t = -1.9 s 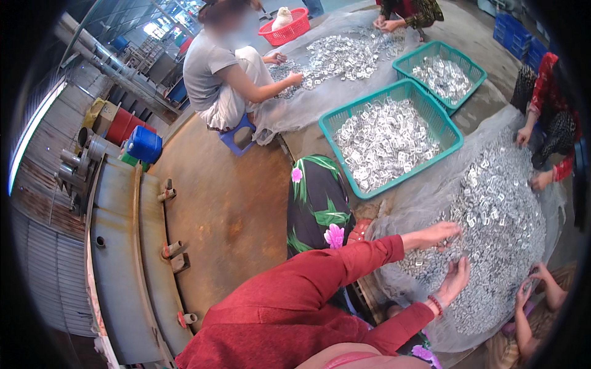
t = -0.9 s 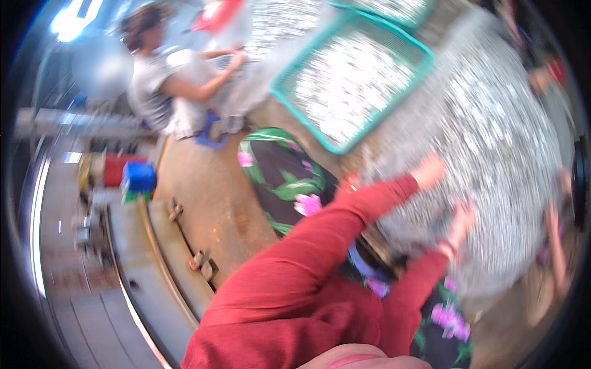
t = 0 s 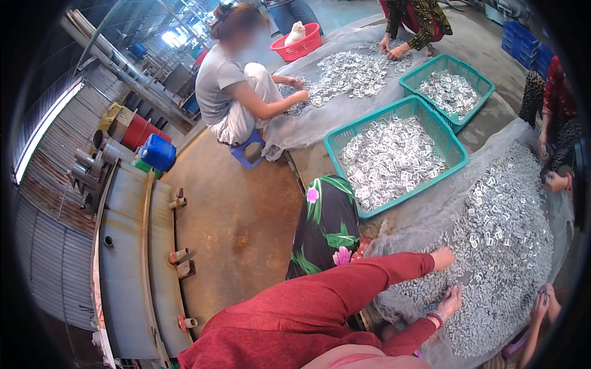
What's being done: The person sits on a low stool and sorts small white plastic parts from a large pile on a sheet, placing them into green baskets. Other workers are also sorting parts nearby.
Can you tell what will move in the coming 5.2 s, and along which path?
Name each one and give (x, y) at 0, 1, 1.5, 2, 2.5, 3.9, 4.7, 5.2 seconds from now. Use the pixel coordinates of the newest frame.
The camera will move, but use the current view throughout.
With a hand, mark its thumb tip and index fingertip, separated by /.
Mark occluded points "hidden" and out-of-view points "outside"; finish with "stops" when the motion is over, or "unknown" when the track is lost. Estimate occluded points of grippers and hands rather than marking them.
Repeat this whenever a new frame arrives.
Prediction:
left hand: (446, 263)/(449, 259) (435, 276)/(438, 269) (428, 279)/(426, 274) (434, 270)/(431, 266) (443, 277)/(444, 272) (470, 237)/(467, 223) (454, 262)/(455, 256) (457, 267)/(461, 262)
right hand: (458, 286)/(461, 282) (453, 292)/(456, 288) (442, 288)/(443, 289) (453, 276)/(458, 276) (470, 283)/(466, 281) (488, 264)/(495, 270) (454, 264)/(463, 263) (462, 270)/(461, 265)

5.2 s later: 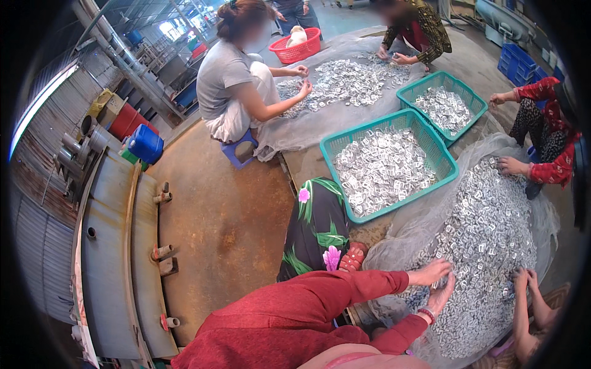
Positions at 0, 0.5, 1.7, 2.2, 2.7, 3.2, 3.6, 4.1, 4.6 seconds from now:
handful of white plastic buckles: hidden hidden hidden hidden (425, 271) (413, 281) (434, 278) (424, 261) (419, 249)
left hand: (447, 273)/(450, 268) (432, 276)/(449, 260) (439, 266)/(435, 271) (428, 280)/(430, 271) (434, 272)/(435, 273) (414, 280)/(414, 276) (436, 281)/(440, 272) (427, 260)/(430, 260) (422, 231)/(428, 237)
right hand: (452, 276)/(450, 271) (446, 282)/(452, 279) (446, 285)/(446, 282) (446, 293)/(448, 293) (442, 283)/(442, 282) (449, 289)/(449, 283) (462, 289)/(454, 275) (446, 272)/(453, 263) (430, 238)/(431, 223)

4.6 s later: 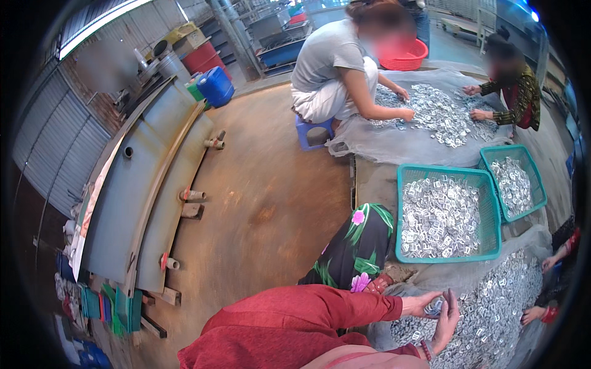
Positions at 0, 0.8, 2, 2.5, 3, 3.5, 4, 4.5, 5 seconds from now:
handful of white plastic buckles: (433, 307) hidden (431, 346) (450, 311) (442, 315) (443, 316) (443, 316) (449, 310) (453, 305)
left hand: (442, 292)/(444, 299) (412, 337)/(418, 334) (427, 353)/(429, 352) (448, 322)/(448, 316) (449, 314)/(447, 314) (441, 322)/(446, 315) (452, 318)/(450, 320) (422, 329)/(427, 321) (461, 310)/(462, 310)
right hand: (448, 304)/(455, 291) outside outside (443, 359)/(441, 357) (434, 325)/(438, 324) (417, 343)/(423, 340) (425, 349)/(430, 344) (429, 352)/(434, 347) (422, 327)/(425, 330)

